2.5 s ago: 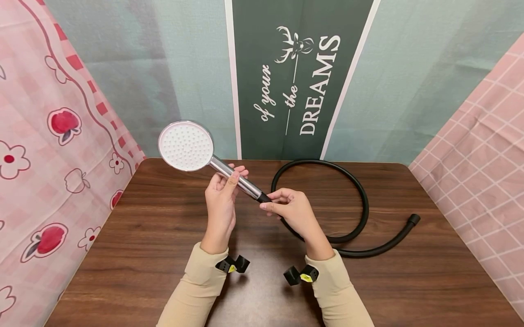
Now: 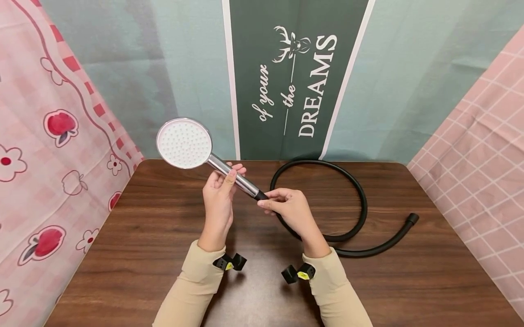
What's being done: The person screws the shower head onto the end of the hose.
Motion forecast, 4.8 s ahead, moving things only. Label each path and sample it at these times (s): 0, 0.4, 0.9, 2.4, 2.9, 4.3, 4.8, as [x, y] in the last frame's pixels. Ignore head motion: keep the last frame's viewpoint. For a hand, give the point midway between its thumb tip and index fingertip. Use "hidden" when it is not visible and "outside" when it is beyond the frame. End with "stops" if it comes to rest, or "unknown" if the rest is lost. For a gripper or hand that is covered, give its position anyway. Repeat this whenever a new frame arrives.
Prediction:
chrome shower head with white face: [204, 155] [207, 153] [208, 155] [212, 166] [213, 169] [216, 175] [216, 176]
left hand: [237, 167] [237, 162] [235, 163] [235, 171] [234, 174] [236, 178] [235, 179]
right hand: [265, 202] [263, 195] [259, 193] [254, 196] stops

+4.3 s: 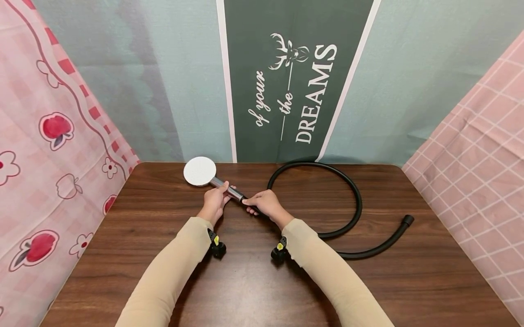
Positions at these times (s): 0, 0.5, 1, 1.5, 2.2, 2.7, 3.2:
left hand: [231, 183] [230, 184] [231, 184] [230, 184] [231, 188] [235, 196] unknown

